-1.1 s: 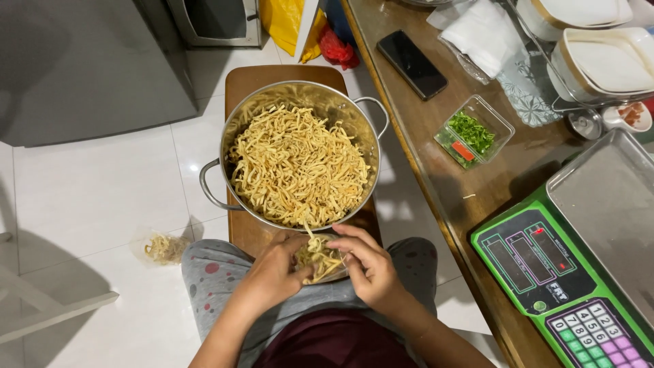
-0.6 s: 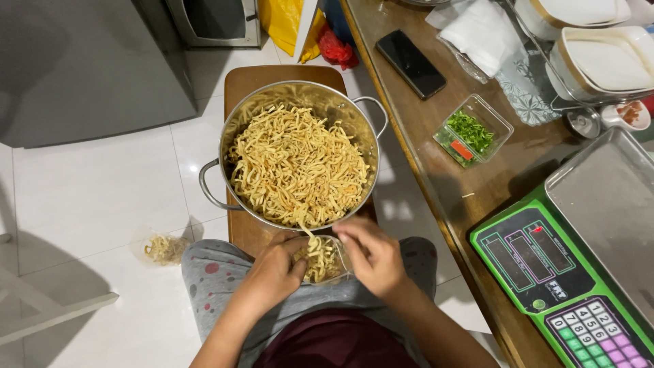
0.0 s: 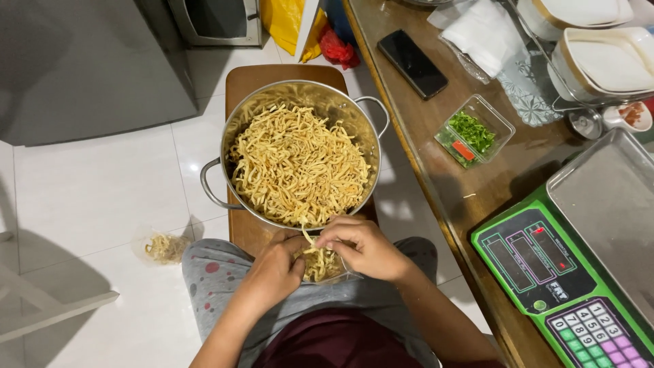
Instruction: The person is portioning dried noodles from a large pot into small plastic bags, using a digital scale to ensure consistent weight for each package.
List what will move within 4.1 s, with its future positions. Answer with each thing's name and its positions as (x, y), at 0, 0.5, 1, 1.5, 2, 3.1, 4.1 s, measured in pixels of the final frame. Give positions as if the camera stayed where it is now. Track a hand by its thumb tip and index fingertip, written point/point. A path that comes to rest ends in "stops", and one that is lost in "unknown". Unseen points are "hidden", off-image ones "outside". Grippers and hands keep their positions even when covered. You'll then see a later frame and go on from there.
left hand: (303, 261)/(314, 243) (301, 263)/(313, 246) (305, 256)/(312, 238) (330, 246)/(342, 225) (295, 251)/(309, 234) (298, 250)/(303, 257) (291, 251)/(294, 246)
right hand: (324, 246)/(314, 241) (325, 251)/(312, 238) (332, 272)/(329, 259) (333, 275)/(330, 253) (356, 258)/(333, 241) (357, 272)/(335, 243) (363, 274)/(343, 266)

